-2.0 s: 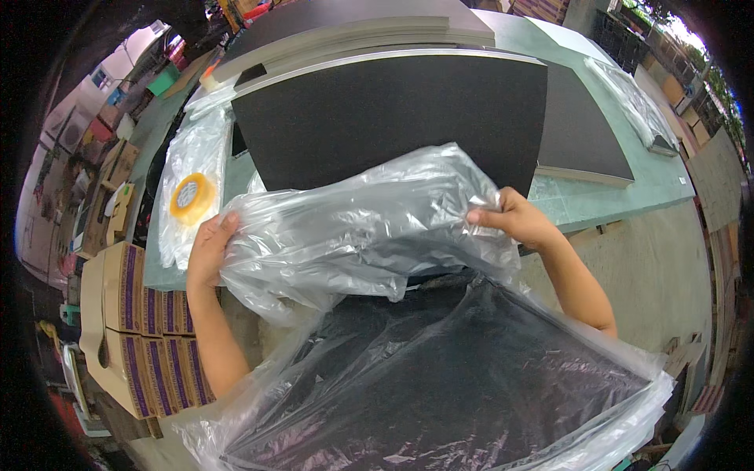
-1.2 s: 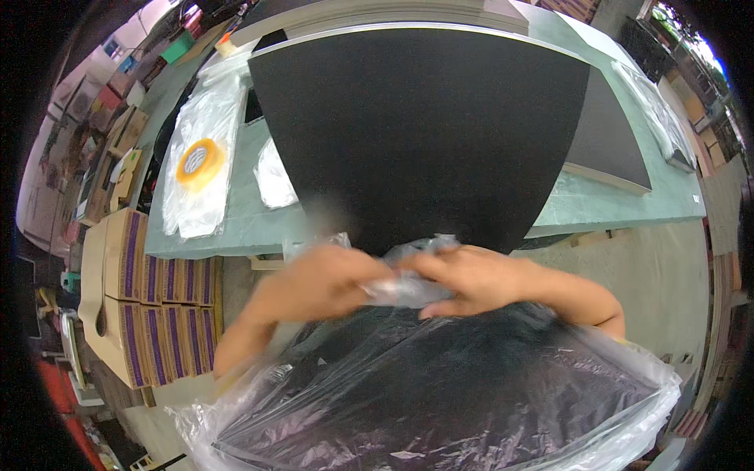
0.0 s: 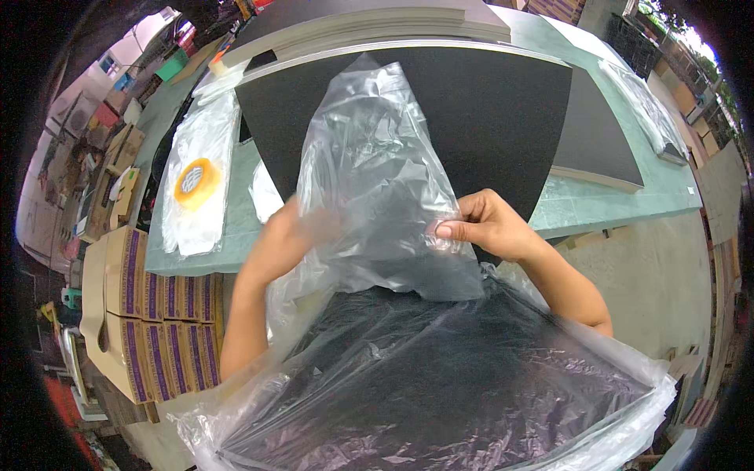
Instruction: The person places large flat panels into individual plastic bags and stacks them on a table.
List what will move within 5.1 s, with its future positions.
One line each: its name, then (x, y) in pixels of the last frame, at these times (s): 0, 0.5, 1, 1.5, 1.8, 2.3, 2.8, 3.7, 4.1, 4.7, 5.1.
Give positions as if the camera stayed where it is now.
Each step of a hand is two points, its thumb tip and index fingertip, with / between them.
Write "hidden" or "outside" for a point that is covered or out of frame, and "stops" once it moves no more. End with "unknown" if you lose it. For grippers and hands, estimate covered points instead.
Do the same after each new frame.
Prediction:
large black and white panel: (406, 153) (406, 153) (406, 153) (406, 153) (406, 153) (406, 153) (406, 153) (406, 153) (406, 153) (412, 171) (431, 202)
clear plastic bag: (377, 194) (350, 194) (421, 218) (390, 227) (385, 226) (346, 248) (437, 281) (473, 198) (414, 238) (394, 124) (425, 134)
clear plastic bag: hidden hidden hidden hidden hidden hidden hidden (303, 185) (262, 249) stops
left hand: (331, 223)/(326, 201) (403, 253)/(400, 215) (202, 323)/(199, 318) (410, 244)/(402, 249) (345, 218)/(340, 224) (412, 340)/(426, 289) (378, 267)/(389, 284) (325, 286)/(318, 274) (283, 332)/(287, 321) (235, 133)/(248, 80) (195, 196)/(200, 157)
right hand: (441, 237)/(432, 231) (438, 226)/(429, 237) (548, 175)/(532, 171) (440, 242)/(433, 243) (452, 245)/(449, 242) (499, 277)/(494, 229) (455, 354)/(437, 331) (558, 166)/(549, 140) (583, 159)/(576, 134) (606, 151)/(573, 85) (636, 155)/(632, 118)

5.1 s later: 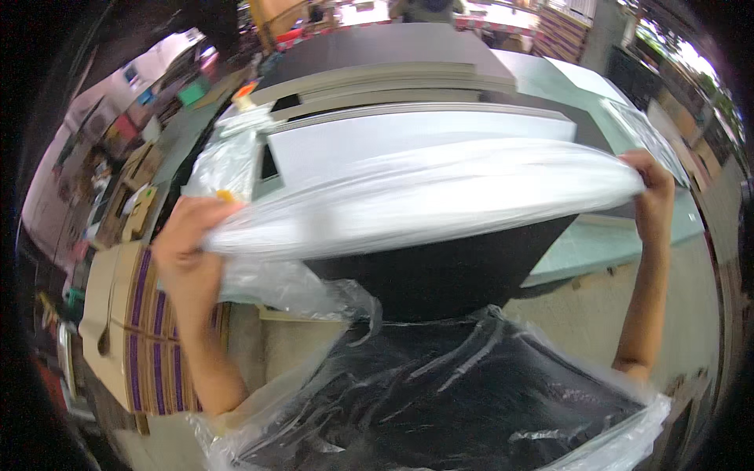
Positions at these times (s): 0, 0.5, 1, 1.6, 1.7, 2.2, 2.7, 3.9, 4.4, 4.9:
large black and white panel: (430, 253) (428, 312) (454, 376) (428, 406) stops
clear plastic bag: (424, 198) (431, 303) (455, 376) (428, 406) stops
clear plastic bag: (300, 292) (300, 292) (300, 292) (320, 310) (350, 305) (370, 268) (351, 263) (393, 259) (383, 261) (400, 260)
left hand: (222, 241)/(228, 207) (337, 344)/(340, 338) (283, 383)/(305, 377) (429, 296)/(425, 291) (434, 292)/(437, 258) (316, 227)/(319, 224) (261, 232)/(265, 227) (206, 243)/(213, 250) (268, 260)/(268, 262) (424, 329)/(417, 317)
right hand: (620, 190)/(615, 156) (526, 316)/(517, 309) (597, 316)/(564, 321) (437, 331)/(432, 310) (410, 331)/(405, 315) (479, 331)/(470, 312) (480, 287)/(491, 288) (486, 251)/(487, 258) (489, 262)/(489, 269) (484, 280)/(491, 251)

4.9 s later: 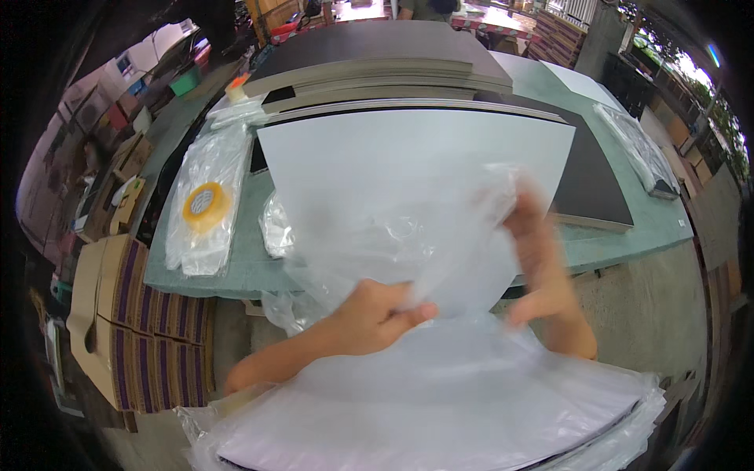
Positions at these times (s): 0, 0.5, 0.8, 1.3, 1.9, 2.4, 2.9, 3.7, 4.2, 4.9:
large black and white panel: (415, 203) (415, 203) (415, 203) (415, 203) (415, 203) (415, 203) (416, 243) (425, 377) (427, 383) (426, 395)
clear plastic bag: (406, 253) (419, 322) (433, 321) (499, 240) (379, 248) (389, 195) (411, 207) (420, 378) (425, 384) (424, 395)
left hand: (426, 325)/(419, 313) (366, 289)/(373, 297) (374, 377)/(375, 373) (321, 340)/(320, 329) (253, 229)/(256, 213) (234, 182)/(229, 153) (239, 217)/(248, 173) (323, 318)/(322, 310) (335, 320)/(331, 314) (351, 325)/(351, 321)
right hand: (494, 277)/(502, 249) (501, 376)/(470, 359) (487, 348)/(480, 322) (568, 230)/(563, 208) (537, 316)/(539, 310) (583, 186)/(574, 139) (622, 211)/(617, 197) (506, 315)/(501, 314) (505, 301)/(505, 303) (470, 322)/(465, 321)

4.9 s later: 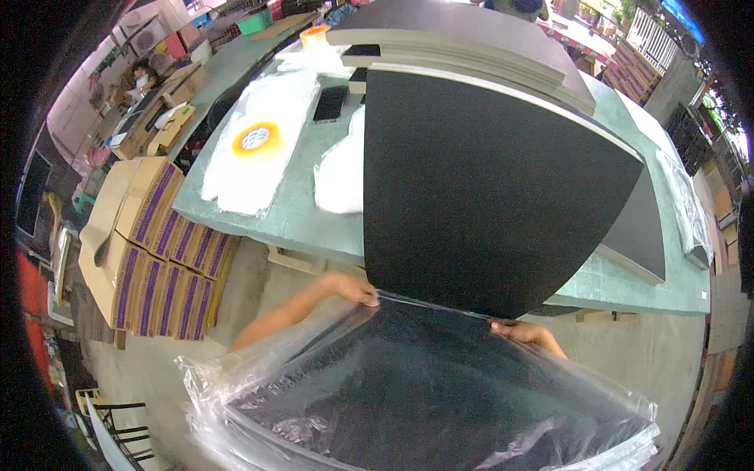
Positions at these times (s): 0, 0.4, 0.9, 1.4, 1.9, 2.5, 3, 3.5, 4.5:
large black and white panel: (430, 386) (424, 381) (426, 381) (423, 379) (451, 403) stops
clear plastic bag: (430, 386) (425, 381) (426, 381) (423, 379) (451, 403) stops
clear plastic bag: hidden (338, 162) (344, 128) (203, 72) (377, 277) (445, 259) (443, 240) (433, 240) (431, 245)
left hand: (380, 299)/(379, 294) (358, 183)/(354, 180) (333, 91)/(334, 93) (199, 72)/(180, 51) (470, 336)/(478, 331) (256, 190)/(264, 176) (298, 192)/(305, 173) (445, 235)/(457, 196) (473, 281)/(483, 250)
right hand: (493, 325)/(487, 324) (490, 326)/(489, 324) (490, 327)/(490, 324) (491, 328)/(491, 325) (472, 344)/(464, 276) (597, 271)/(586, 250) (527, 270)/(520, 269) (512, 286)/(503, 275) (504, 254)/(488, 258)

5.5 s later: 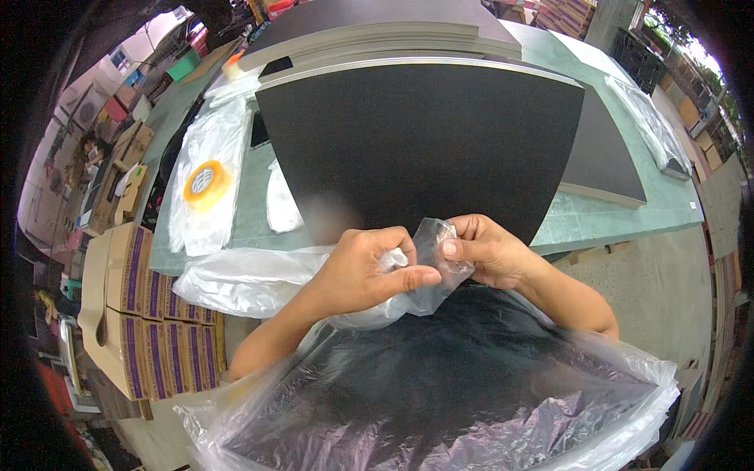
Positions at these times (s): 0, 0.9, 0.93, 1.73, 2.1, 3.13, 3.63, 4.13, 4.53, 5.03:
large black and white panel: (422, 162) (422, 162) (422, 162) (422, 162) (422, 162) (425, 180) (434, 194) (472, 225) (430, 247) (421, 278)
clear plastic bag: (342, 283) (405, 255) (411, 253) (462, 258) (491, 252) (423, 123) (435, 136) (478, 190) (430, 247) (422, 276)
left hand: (425, 275)/(407, 272) (436, 280)/(432, 270) (438, 273)/(434, 264) (344, 320)/(348, 296) (354, 331)/(354, 326) (245, 152)/(272, 88) (244, 155)/(259, 98) (225, 194)/(229, 169) (332, 297)/(331, 291) (346, 318)/(341, 314)
right hand: (445, 243)/(433, 250) (469, 279)/(460, 235) (459, 283)/(453, 254) (548, 274)/(541, 256) (580, 216)/(577, 196) (598, 135)/(582, 91) (614, 147)/(602, 101) (647, 215)/(652, 185) (539, 280)/(529, 270) (523, 286)/(521, 286)

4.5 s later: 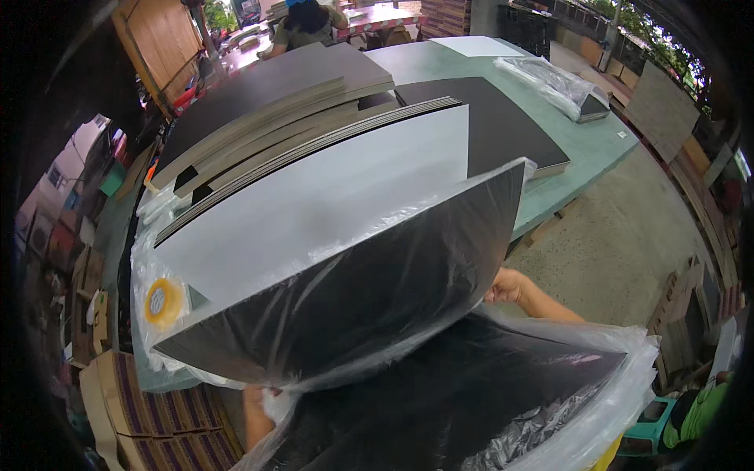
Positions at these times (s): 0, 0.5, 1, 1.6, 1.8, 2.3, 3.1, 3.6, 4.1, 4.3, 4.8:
large black and white panel: (365, 300) (377, 327) (429, 395) (390, 413) (408, 418) stops
clear plastic bag: (365, 300) (375, 325) (429, 395) (390, 414) (408, 418) stops
clear plastic bag: (238, 357) (238, 357) (238, 357) (238, 357) (288, 379) (335, 350) (336, 327) (344, 298) (351, 320) (348, 328) (308, 343)
left hand: (297, 374)/(295, 369) (321, 387)/(317, 385) (309, 371)/(311, 373) (313, 470)/(333, 458) (364, 378)/(367, 372) (329, 311)/(329, 293) (319, 333)/(312, 304) (298, 293)/(277, 267) (337, 318)/(309, 272) (351, 314)/(327, 273) (181, 396)/(179, 383)
right hand: (483, 285)/(471, 280) (477, 294)/(475, 294) (467, 289)/(467, 288) (554, 380)/(486, 409) (436, 352)/(422, 340) (351, 338)/(344, 331) (407, 289)/(367, 235) (410, 285)/(392, 270) (406, 220)/(405, 224) (394, 277)/(404, 289) (468, 202)/(462, 206)

